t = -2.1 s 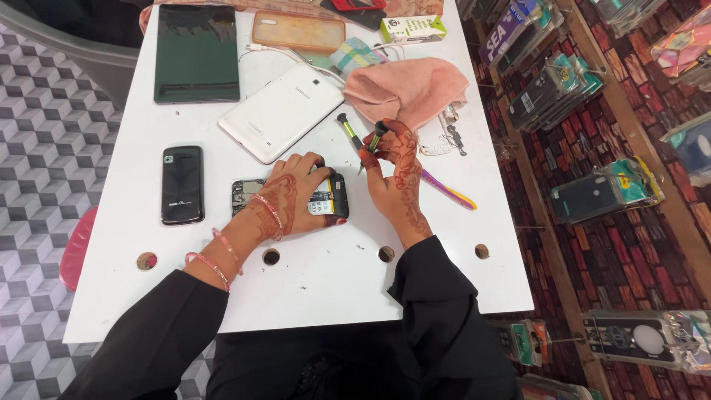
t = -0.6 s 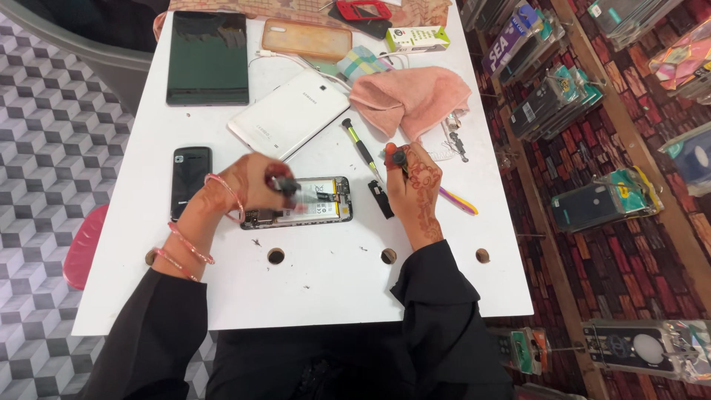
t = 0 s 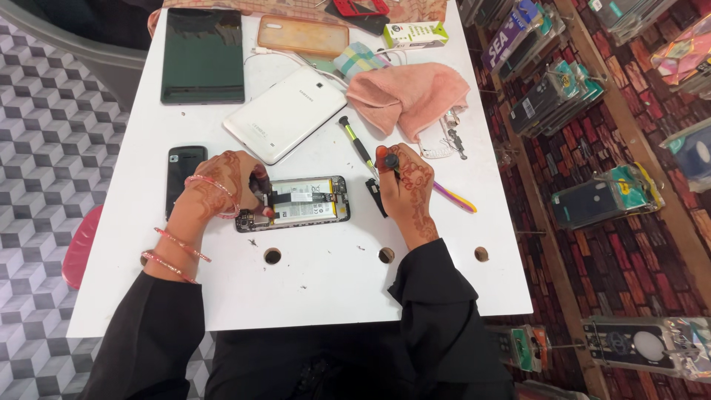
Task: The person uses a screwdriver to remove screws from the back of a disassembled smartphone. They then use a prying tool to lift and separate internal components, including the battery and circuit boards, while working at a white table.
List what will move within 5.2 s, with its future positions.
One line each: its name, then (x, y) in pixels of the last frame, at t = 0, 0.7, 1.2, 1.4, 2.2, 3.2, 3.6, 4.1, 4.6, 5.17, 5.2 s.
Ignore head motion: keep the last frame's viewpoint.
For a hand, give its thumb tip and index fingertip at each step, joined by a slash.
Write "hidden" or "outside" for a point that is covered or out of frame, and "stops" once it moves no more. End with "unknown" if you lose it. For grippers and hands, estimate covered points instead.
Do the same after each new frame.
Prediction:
opened smartphone with exposed battery: (292, 203) (290, 205) (292, 209) (293, 209) (293, 207) (315, 210) stops
phone circuit board: (251, 218) (246, 220) (247, 220) (248, 221) (252, 212) (272, 207) stops
left hand: (261, 215)/(257, 181) (256, 208)/(262, 177) (254, 195)/(261, 182) (259, 200)/(265, 179) (251, 250)/(254, 187) (251, 209)/(263, 190) (257, 206)/(269, 184) (256, 194)/(276, 187) (248, 201)/(265, 192) stops
right hand: (380, 149)/(385, 168) (395, 150)/(386, 168) stops

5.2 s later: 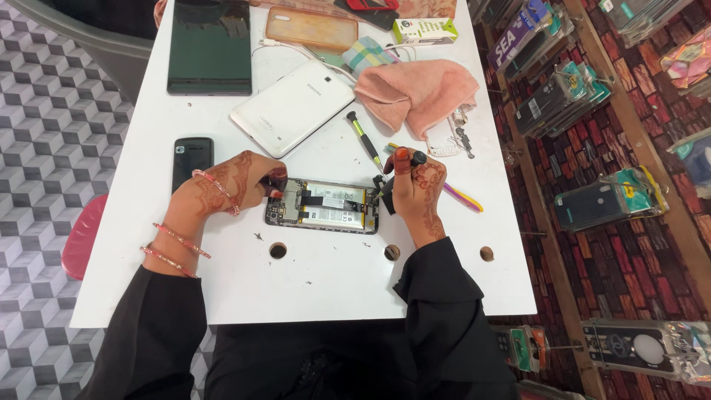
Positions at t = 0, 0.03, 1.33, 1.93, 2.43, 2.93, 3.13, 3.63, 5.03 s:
black and green screwdriver: (402, 172) (402, 172) (392, 150) (361, 160) (355, 159) (357, 160) (358, 161) (353, 165) (320, 173)
phone circuit board: (284, 201) (284, 201) (281, 186) (280, 191) (285, 196) (283, 201) (284, 203) (284, 202) (286, 214)
left hand: (254, 191)/(277, 185) (256, 191)/(276, 187) (274, 182)/(271, 148) (281, 178)/(273, 141) (281, 185)/(277, 168) (267, 184)/(277, 166) (287, 202)/(280, 166) (284, 212)/(282, 169) (278, 190)/(278, 182)
right hand: (400, 146)/(389, 169) (400, 146)/(389, 169) (379, 147)/(387, 137) (332, 220)/(335, 188) (340, 205)/(339, 187) (344, 202)/(341, 188) (345, 201)/(342, 188) (339, 205)/(337, 189) (326, 213)/(302, 186)

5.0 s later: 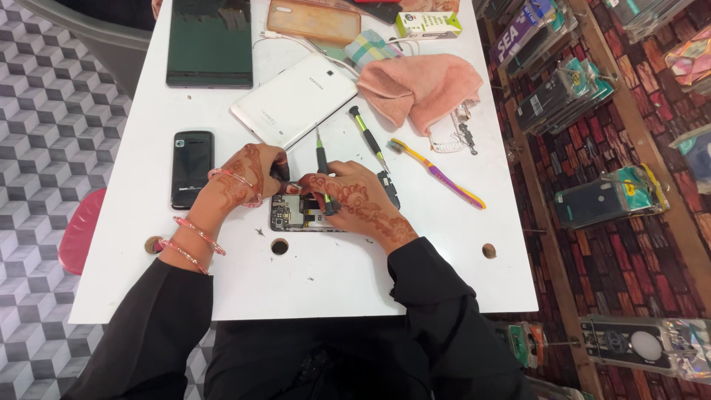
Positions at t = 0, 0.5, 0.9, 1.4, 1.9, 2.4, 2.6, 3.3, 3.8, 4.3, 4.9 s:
black and green screwdriver: (323, 168) (310, 168) (293, 163) (322, 159) (319, 162) (316, 168) (318, 169) (317, 172) (307, 176) (297, 170) (317, 164)
left hand: (280, 185)/(280, 176) (287, 186)/(280, 174) (282, 186)/(275, 174) (279, 185)/(282, 177) (292, 196)/(280, 175) (296, 197)/(278, 167) (294, 197)/(279, 175) (289, 201)/(279, 170) (291, 202)/(279, 170) (286, 197)/(282, 166) (298, 192)/(278, 174)
right hand: (329, 208)/(305, 181) (322, 207)/(300, 184) (314, 218)/(289, 190) (328, 202)/(309, 179) (313, 208)/(308, 187) (313, 214)/(306, 194) (320, 211)/(308, 192) (320, 210)/(307, 193) (317, 215)/(305, 204) (314, 217)/(299, 202) (321, 200)/(306, 188)

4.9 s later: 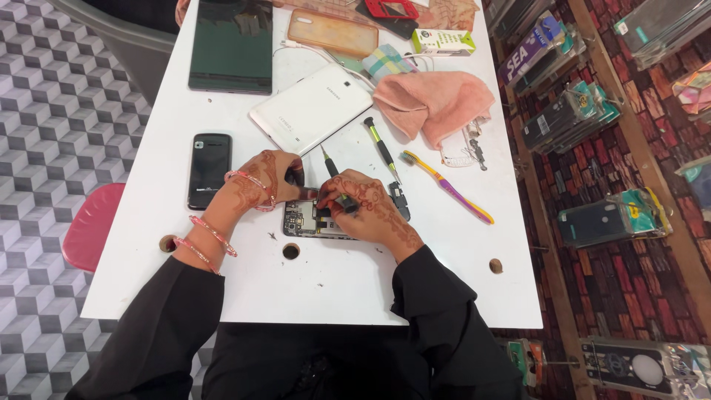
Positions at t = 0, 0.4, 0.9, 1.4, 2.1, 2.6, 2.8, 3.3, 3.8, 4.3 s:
opened smartphone with exposed battery: (337, 214) (338, 214) (339, 216) (337, 215) (329, 220) (330, 221) (328, 220) (314, 210) stops
black and green screwdriver: (334, 173) (318, 182) (321, 176) (315, 184) (420, 138) (422, 154) (422, 155) (397, 153) (388, 164) (399, 141)
small black phone speaker module: (399, 200) (399, 200) (399, 200) (399, 200) (399, 200) (402, 204) (403, 206) (363, 197) (362, 211) (359, 214)
left hand: (312, 198)/(293, 180) (309, 193)/(294, 177) (304, 193)/(292, 181) (305, 194)/(293, 178) (321, 251)/(329, 205) (324, 241)/(334, 197) (323, 239)/(337, 188) (321, 238)/(335, 187) (333, 242)/(347, 181) (340, 235)/(355, 189)
right hand: (336, 208)/(323, 196) (328, 222)/(314, 209) (325, 222)/(318, 210) (326, 224)/(318, 215) (401, 164)/(403, 151) (387, 198)/(412, 186) (393, 193)/(408, 178) (383, 190)/(390, 181) (367, 186)/(377, 176) (368, 181)/(383, 166)

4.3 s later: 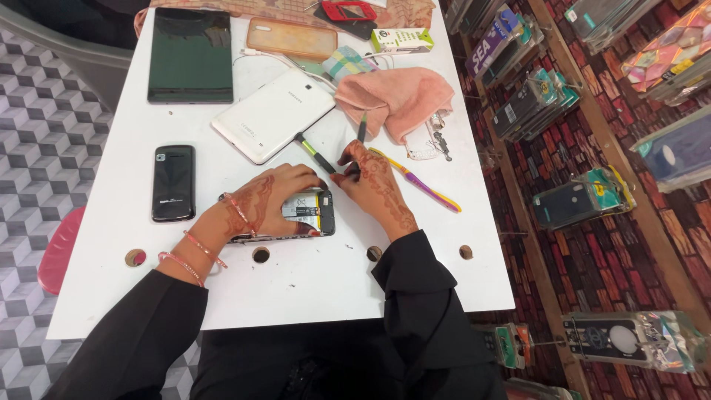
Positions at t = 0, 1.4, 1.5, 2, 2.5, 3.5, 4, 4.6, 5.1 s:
black and green screwdriver: (360, 138) (337, 140) (335, 140) (353, 134) (329, 133) (330, 131) (382, 117) (326, 150) (378, 120)
black and green screwdriver: (319, 158) (319, 158) (319, 158) (319, 158) (319, 158) (319, 158) (319, 158) (300, 166) (311, 161)
left hand: (309, 235)/(320, 188) (304, 226)/(324, 192) (306, 230)/(324, 192) (310, 233)/(321, 195) (327, 228)/(324, 192) (325, 250)/(319, 197) (319, 227)/(316, 191) (312, 230)/(312, 201) (319, 238)/(329, 213)
right hand: (334, 179)/(347, 163) (336, 180)/(332, 169) (337, 180)/(332, 170) (355, 171)/(344, 159) (323, 168)/(322, 158) (324, 162)/(322, 156) (357, 149)/(360, 135) (333, 193)/(326, 182) (371, 161)/(365, 148)

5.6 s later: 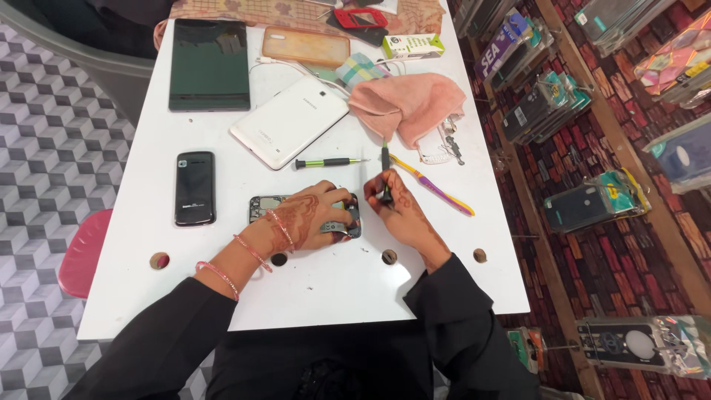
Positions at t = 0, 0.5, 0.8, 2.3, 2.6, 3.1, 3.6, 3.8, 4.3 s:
black and green screwdriver: (386, 163) (368, 173) (368, 174) (372, 187) (374, 185) (372, 180) (362, 180) (379, 167) (386, 183)
thin metal prying tool: (333, 227) (332, 224) (332, 223) (325, 222) (325, 220) (325, 220) stops
left hand: (342, 242)/(347, 230) (344, 243)/(345, 229) (344, 243)/(342, 226) (323, 229)/(337, 220) (322, 228)/(336, 220) (320, 228)/(336, 220) (319, 230)/(334, 220) (317, 231)/(333, 221) (323, 236)/(341, 223)
right hand: (374, 203)/(379, 193) (364, 215)/(362, 205) (363, 216)/(361, 206) (365, 224)/(362, 209) (378, 222)/(365, 209) (380, 222)/(365, 204) (369, 220)/(356, 213) (376, 206)/(368, 197) (367, 206)/(375, 190)

